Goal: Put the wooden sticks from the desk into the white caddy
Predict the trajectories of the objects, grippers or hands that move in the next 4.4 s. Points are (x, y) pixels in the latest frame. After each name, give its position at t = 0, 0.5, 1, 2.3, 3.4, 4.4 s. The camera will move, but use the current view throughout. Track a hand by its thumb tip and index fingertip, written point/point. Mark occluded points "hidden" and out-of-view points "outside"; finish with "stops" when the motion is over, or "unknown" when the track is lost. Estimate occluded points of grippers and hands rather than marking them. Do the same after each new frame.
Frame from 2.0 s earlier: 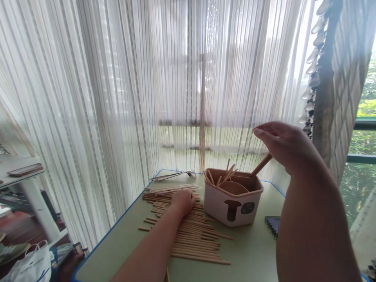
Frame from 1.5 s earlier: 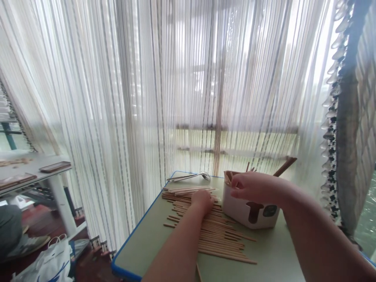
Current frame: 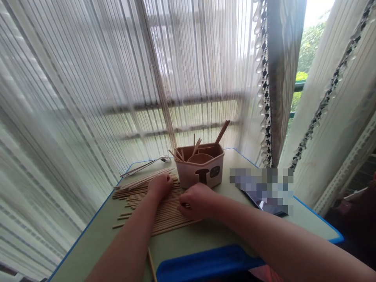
thin wooden stick: (152, 266) (152, 266) (168, 269) (225, 164) hidden hidden
right hand: (180, 213)/(188, 211) outside/(175, 250) (175, 281)/(166, 275) (223, 168)/(220, 165) (194, 181)/(188, 173) (196, 232)/(197, 219)

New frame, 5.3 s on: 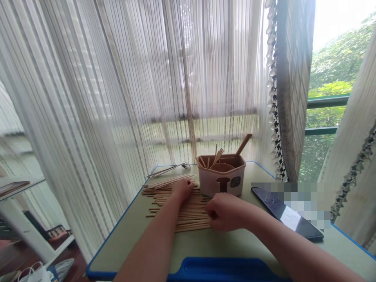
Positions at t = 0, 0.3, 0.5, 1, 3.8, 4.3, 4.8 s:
thin wooden stick: (199, 226) (199, 226) (199, 225) (197, 225) (232, 167) (222, 163) hidden
right hand: (215, 223)/(215, 221) (217, 226)/(214, 226) (217, 222)/(217, 225) (216, 225)/(215, 229) (254, 164)/(261, 179) (231, 161)/(239, 176) (214, 183)/(225, 191)

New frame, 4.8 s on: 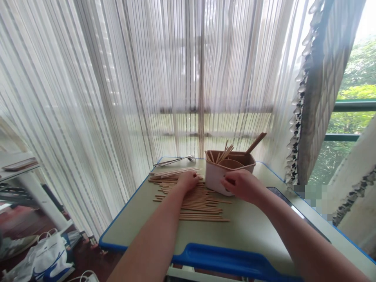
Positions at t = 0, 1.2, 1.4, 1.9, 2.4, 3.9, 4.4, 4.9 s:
thin wooden stick: hidden (198, 199) (199, 196) (205, 191) (221, 180) hidden hidden hidden
left hand: (200, 177)/(196, 181) (201, 178)/(197, 182) (201, 178)/(196, 182) (198, 179)/(195, 182) (197, 178)/(194, 182) (185, 172)/(184, 178) (184, 170)/(184, 175) (170, 160)/(173, 163)
right hand: (222, 179)/(231, 188) (210, 198)/(207, 199) (213, 193)/(210, 192) (216, 183)/(214, 182) (235, 166)/(228, 171) (202, 197)/(205, 196) unknown

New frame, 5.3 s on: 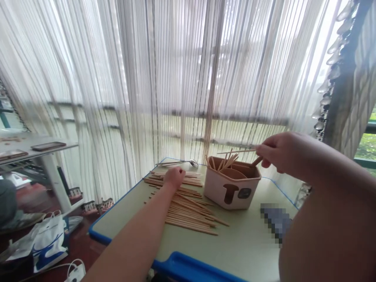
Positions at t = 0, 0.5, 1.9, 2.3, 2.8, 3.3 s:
thin wooden stick: hidden hidden hidden (225, 140) (237, 115) (217, 147)
right hand: (260, 150)/(266, 162) (250, 134)/(249, 139) (216, 191)/(213, 192) (229, 144)/(229, 149) (243, 124)/(232, 119) (214, 146)/(215, 154)

